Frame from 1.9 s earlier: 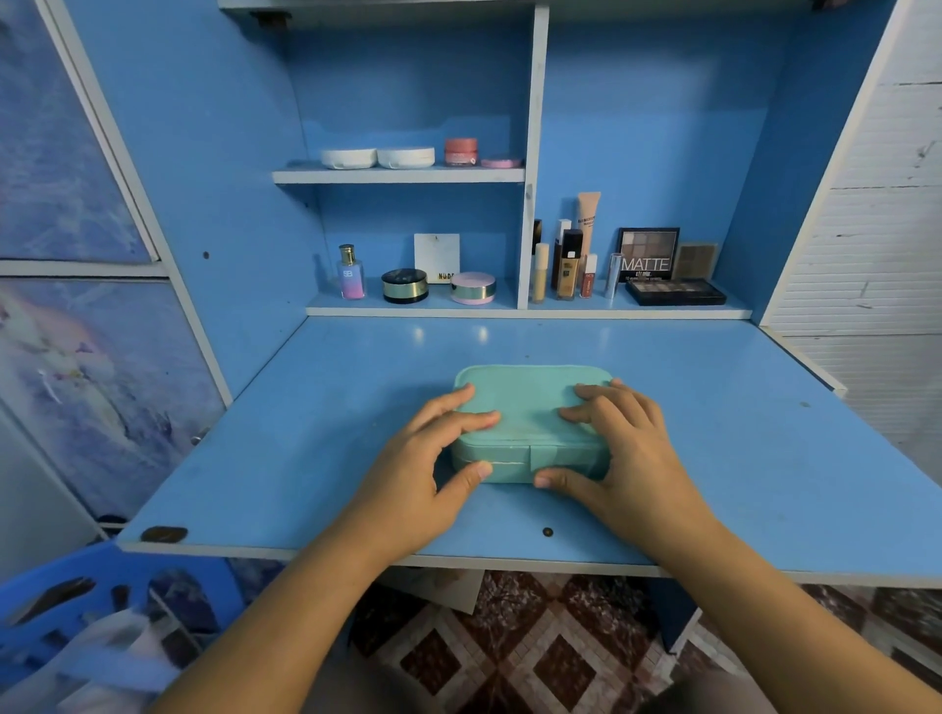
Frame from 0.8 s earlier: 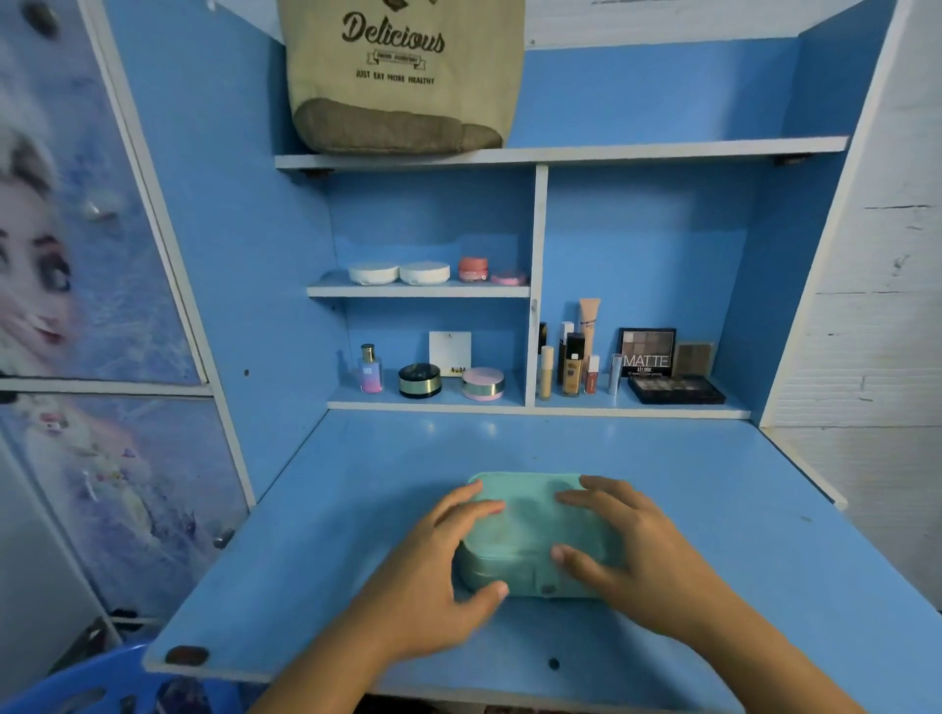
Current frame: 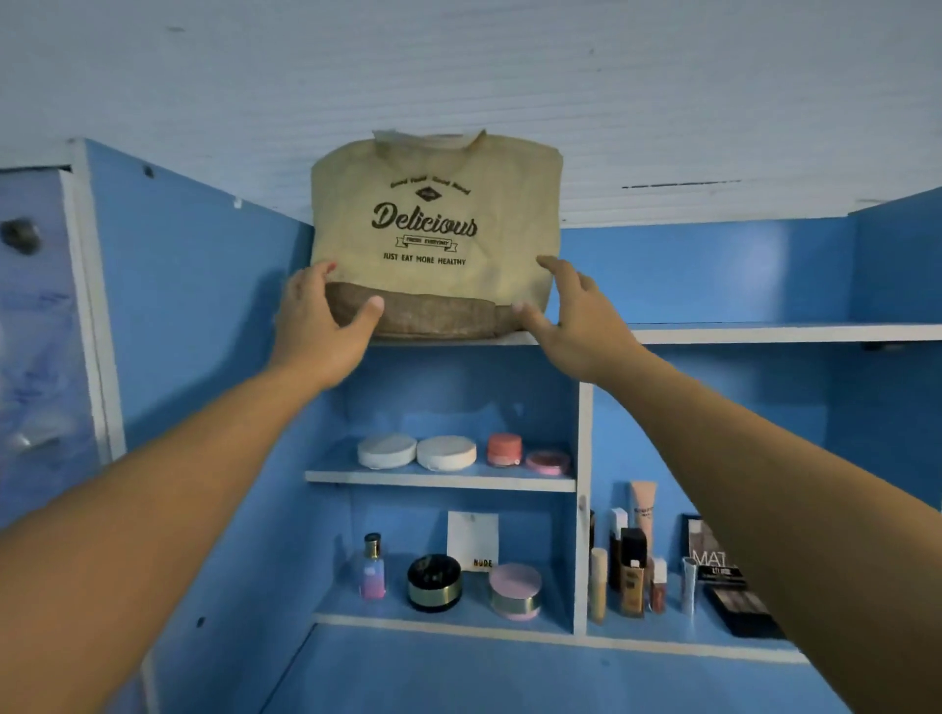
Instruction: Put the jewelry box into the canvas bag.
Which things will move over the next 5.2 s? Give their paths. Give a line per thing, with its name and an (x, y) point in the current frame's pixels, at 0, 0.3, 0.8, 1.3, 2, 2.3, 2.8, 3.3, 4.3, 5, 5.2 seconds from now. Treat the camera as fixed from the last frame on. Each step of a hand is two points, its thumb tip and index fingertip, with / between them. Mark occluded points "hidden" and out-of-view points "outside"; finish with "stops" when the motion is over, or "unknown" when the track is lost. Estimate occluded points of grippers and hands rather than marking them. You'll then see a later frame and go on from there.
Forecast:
mint green jewelry box: outside outside outside outside outside outside outside outside (788, 630) outside outside
beige canvas tote bag: (436, 238) (434, 238) (460, 182) (584, 541) (615, 675) (615, 675) (615, 675) (615, 675) outside (678, 670) (681, 693)
left hand: (376, 301)/(335, 262) (370, 296)/(323, 259) (402, 327)/(307, 218) (510, 697)/(431, 542) outside/(473, 702) outside outside outside/(556, 626) (532, 642)/(516, 583) outside/(555, 602) outside/(573, 647)
right hand: (515, 303)/(540, 262) (495, 306)/(538, 254) (569, 313)/(638, 198) (706, 706)/(764, 555) outside outside outside outside outside/(883, 581) outside outside

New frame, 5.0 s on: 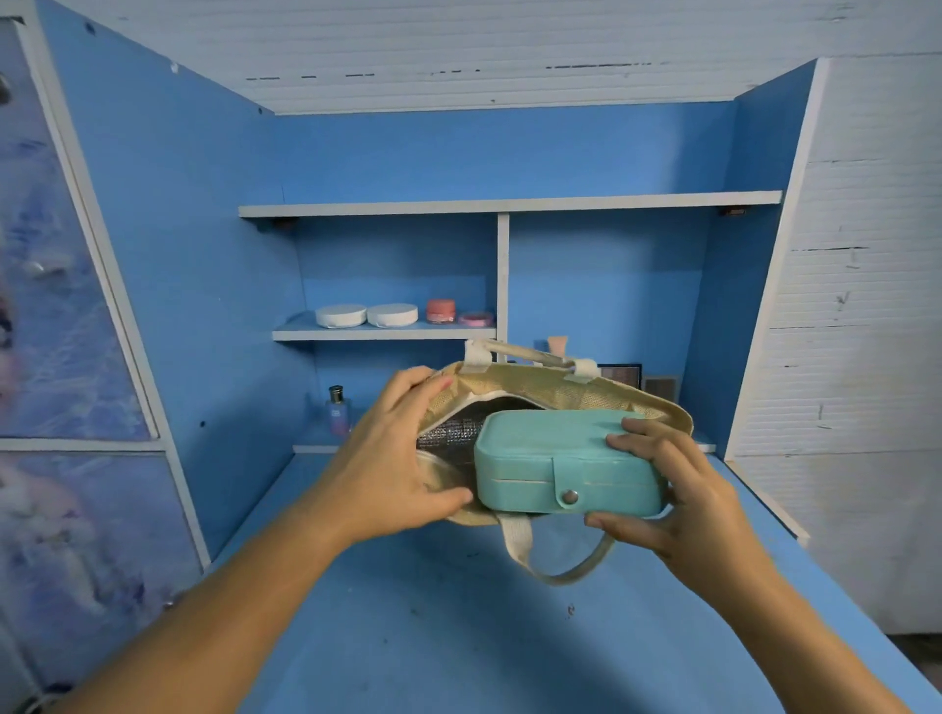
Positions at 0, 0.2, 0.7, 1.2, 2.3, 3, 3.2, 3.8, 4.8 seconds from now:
mint green jewelry box: (568, 461) (563, 480) (525, 498) (527, 515) (511, 503) (513, 498) (526, 513) (526, 513) hidden
beige canvas tote bag: (537, 415) (538, 429) (512, 448) (507, 459) (550, 479) (545, 484) (548, 487) (536, 492) (507, 493)
left hand: (473, 498)/(456, 376) (448, 459)/(467, 400) (438, 475)/(484, 437) (469, 488)/(499, 424) (474, 427)/(473, 435) (461, 440)/(461, 446) (461, 450)/(461, 452) (468, 468)/(461, 489) (599, 581)/(599, 560)
right hand: (592, 521)/(606, 439) (584, 540)/(595, 462) (552, 543)/(566, 473) (548, 547)/(567, 492) (554, 565)/(527, 488) (541, 538)/(514, 493) (566, 560)/(547, 525) (622, 507)/(613, 495) (641, 574)/(610, 509)

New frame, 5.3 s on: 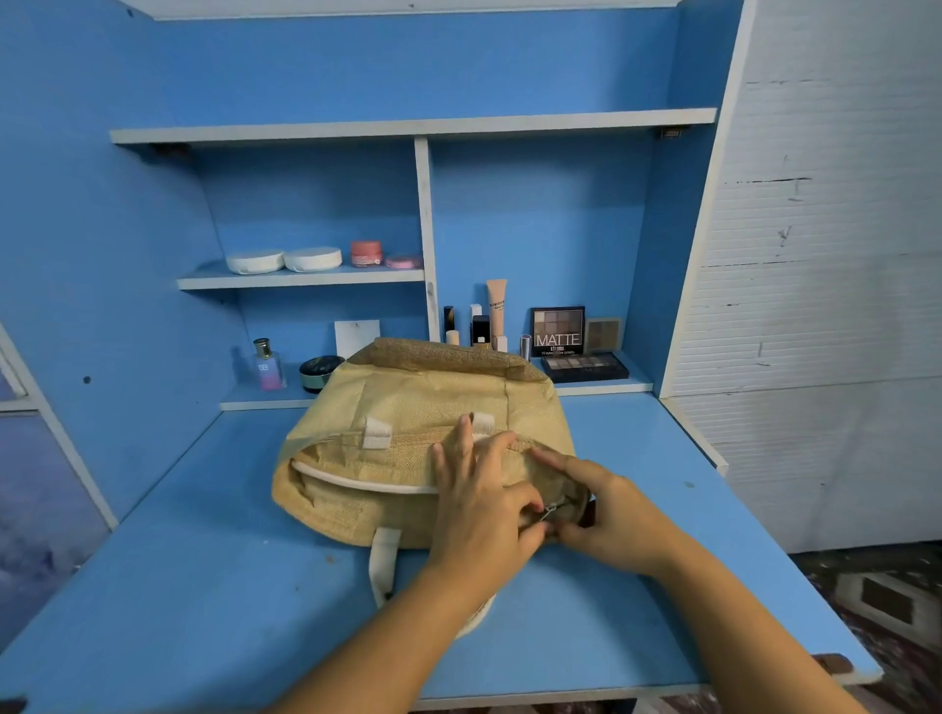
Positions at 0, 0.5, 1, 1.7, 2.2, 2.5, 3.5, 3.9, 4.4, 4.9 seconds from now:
beige canvas tote bag: (430, 442) (429, 438) (428, 436) (449, 435) (453, 437) (441, 445) (495, 382) (545, 359) (534, 366) (537, 363)
left hand: (542, 528)/(529, 515) (533, 494)/(531, 508) (497, 492)/(491, 502) (388, 487)/(385, 499) (329, 497)/(326, 510) (291, 533)/(281, 495) (334, 383)/(352, 355) (410, 286)/(424, 268) (512, 428)/(509, 359) (509, 436)/(508, 375)
right hand: (544, 525)/(531, 443) (544, 517)/(530, 461) (545, 503)/(540, 479) (524, 484)/(521, 484) (487, 494)/(490, 495) (516, 530)/(521, 489) (636, 421)/(632, 361) (696, 296)/(685, 236) (571, 434)/(582, 358) (560, 444)/(568, 390)

